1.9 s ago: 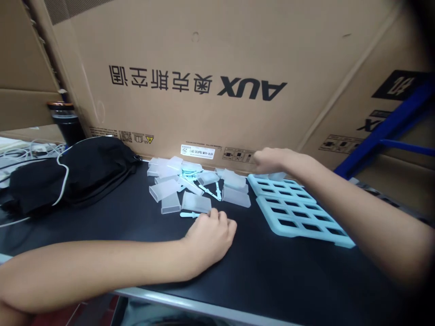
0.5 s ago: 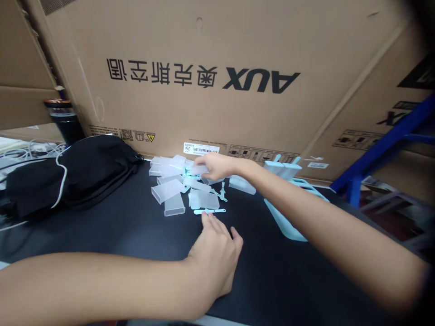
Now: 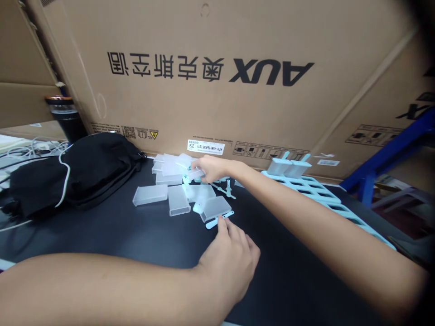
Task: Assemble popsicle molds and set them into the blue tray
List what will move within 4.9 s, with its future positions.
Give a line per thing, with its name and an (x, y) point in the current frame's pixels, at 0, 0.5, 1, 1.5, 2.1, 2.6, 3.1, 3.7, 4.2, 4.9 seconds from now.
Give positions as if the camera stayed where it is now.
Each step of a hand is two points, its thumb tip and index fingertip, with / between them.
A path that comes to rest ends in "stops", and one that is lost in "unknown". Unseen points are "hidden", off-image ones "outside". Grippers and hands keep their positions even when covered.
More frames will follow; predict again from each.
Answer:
translucent popsicle mold cup: (197, 173) (196, 172) (191, 171) (202, 165) (279, 196) (281, 212) (282, 225) (270, 225) (268, 228) (284, 222)
light blue slotted mold lid: hidden hidden hidden (195, 171) (254, 202) (257, 232) (251, 231) (259, 238) (261, 241) (272, 234)
light blue popsicle stick: (228, 188) (228, 188) (228, 188) (228, 188) (228, 188) (228, 188) (228, 188) (228, 188) (228, 188) (242, 185)
translucent popsicle mold cup: (151, 195) (144, 196) (144, 196) (151, 194) (159, 191) stops
left hand: (244, 261)/(245, 237) (245, 261)/(246, 237) (244, 262)/(245, 236) (190, 202)/(185, 186) (167, 174)/(162, 165) (242, 231)/(240, 220) (255, 241)/(247, 223) (252, 240)/(246, 218) (253, 242)/(247, 219) (238, 192)/(231, 188)
right hand: (206, 179)/(196, 175) (198, 183)/(197, 173) (196, 182)/(194, 170) (209, 174)/(207, 160) (271, 205)/(264, 194) (286, 222)/(278, 209) (281, 226)/(271, 214) (270, 232)/(267, 222) (268, 239)/(259, 223) (282, 232)/(283, 221)

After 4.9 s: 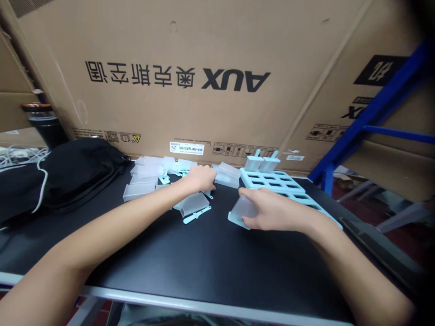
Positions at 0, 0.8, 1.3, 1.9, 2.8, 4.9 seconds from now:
translucent popsicle mold cup: (243, 210) (270, 174) (267, 174) (240, 181) (274, 161) hidden
light blue slotted mold lid: (238, 222) (247, 179) (245, 174) (249, 167) (286, 150) (288, 162)
light blue popsicle stick: (218, 182) (234, 176) (236, 171) (253, 155) (295, 141) (291, 156)
left hand: (215, 188)/(210, 185) (224, 181)/(227, 173) (232, 175)/(233, 166) (239, 174)/(241, 163) (243, 178)/(245, 174) unknown
right hand: (246, 220)/(248, 211) (262, 177)/(264, 163) (258, 179)/(267, 164) (246, 179)/(252, 163) (268, 161)/(288, 147) (248, 173)/(243, 167)

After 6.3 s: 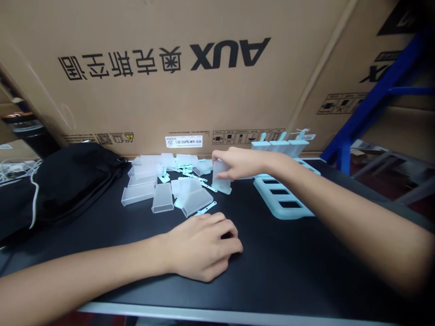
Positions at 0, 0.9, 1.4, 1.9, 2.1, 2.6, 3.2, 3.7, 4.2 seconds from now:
translucent popsicle mold cup: (222, 176) (230, 201) (230, 201) (233, 205) (234, 204) (236, 205) (241, 202) (255, 195) (262, 186)
light blue slotted mold lid: (224, 190) (219, 211) (234, 215) (230, 217) (234, 216) (234, 217) (238, 215) (240, 202) (243, 192)
light blue popsicle stick: (206, 208) hidden hidden hidden hidden hidden (218, 204) (223, 208) (222, 193)
left hand: (228, 256)/(237, 252) (220, 228)/(228, 221) (220, 230)/(229, 225) (221, 230)/(230, 225) (220, 230)/(229, 225) (211, 233)/(208, 220) (207, 220)/(209, 211) (205, 215)/(209, 217) (207, 206)/(209, 207)
right hand: (219, 180)/(216, 168) (231, 212)/(221, 194) (231, 215)/(221, 192) (238, 217)/(233, 206) (240, 216)/(235, 206) (238, 214)/(231, 200) (243, 206)/(232, 190) (252, 195)/(254, 185) (258, 191)/(257, 177)

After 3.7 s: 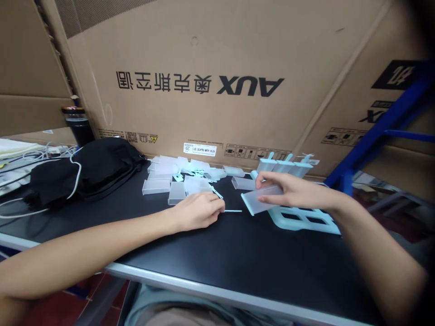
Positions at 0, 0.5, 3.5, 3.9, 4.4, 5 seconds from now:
translucent popsicle mold cup: (262, 199) (269, 192) (304, 177) stops
light blue slotted mold lid: (247, 205) (251, 196) (308, 169) stops
light blue popsicle stick: (230, 211) (231, 197) (313, 163) stops
left hand: (216, 211)/(218, 214) (220, 202)/(222, 203) (224, 224)/(226, 219) (220, 215)/(223, 203) (223, 219)/(224, 214) (221, 218)/(220, 213)
right hand: (260, 198)/(262, 191) (265, 195)/(265, 185) (300, 174)/(329, 159) (244, 189)/(241, 179) (236, 178)/(230, 168) (249, 183)/(238, 170)

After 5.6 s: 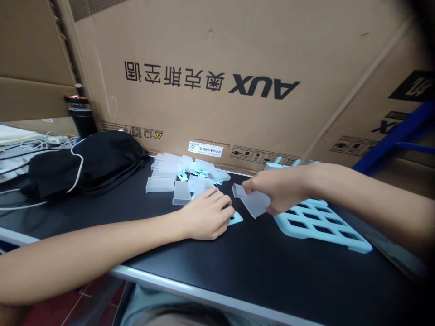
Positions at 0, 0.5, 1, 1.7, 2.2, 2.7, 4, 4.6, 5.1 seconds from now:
translucent popsicle mold cup: (247, 192) (245, 208) (236, 210) (233, 216) (239, 194) (233, 210) (232, 207) (235, 199) (298, 177)
light blue slotted mold lid: (235, 218) (231, 220) (235, 223) (238, 229) (219, 195) (224, 200) (238, 203) (238, 191) (298, 165)
light blue popsicle stick: hidden hidden hidden hidden hidden hidden (246, 192) (246, 184) (305, 159)
left hand: (228, 221)/(230, 213) (234, 230)/(230, 214) (229, 226)/(230, 213) (230, 228)/(228, 214) (233, 208)/(220, 186) (237, 214)/(225, 191) (236, 213)/(234, 195) (236, 207)/(217, 196) (229, 214)/(235, 218)

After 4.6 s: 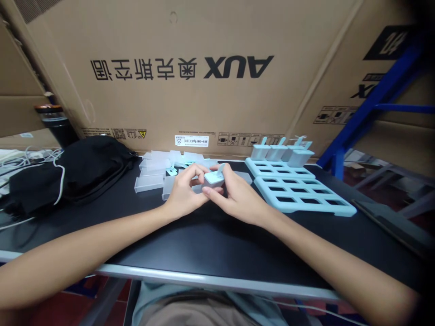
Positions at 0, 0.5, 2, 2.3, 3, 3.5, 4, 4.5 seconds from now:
translucent popsicle mold cup: (212, 186) (277, 155) (281, 158) stops
light blue slotted mold lid: (214, 177) (276, 143) (284, 149) stops
light blue popsicle stick: (221, 169) (283, 136) hidden hidden (290, 143) stops
translucent popsicle mold cup: hidden (210, 163) (210, 163) (210, 163) (210, 163) (207, 167) (207, 165) (201, 158)
translucent popsicle mold cup: hidden hidden (201, 186) (201, 186) (227, 205) (228, 195) (223, 191) (222, 190)
left hand: (219, 193)/(200, 186) (214, 201)/(218, 204) (213, 217)/(221, 228) (215, 217)/(220, 225) (220, 218)/(226, 217) (220, 219)/(234, 211) (222, 220)/(233, 207) (222, 219)/(229, 209)
right hand: (205, 191)/(213, 180) (266, 149)/(271, 144) (273, 160)/(293, 149) unknown

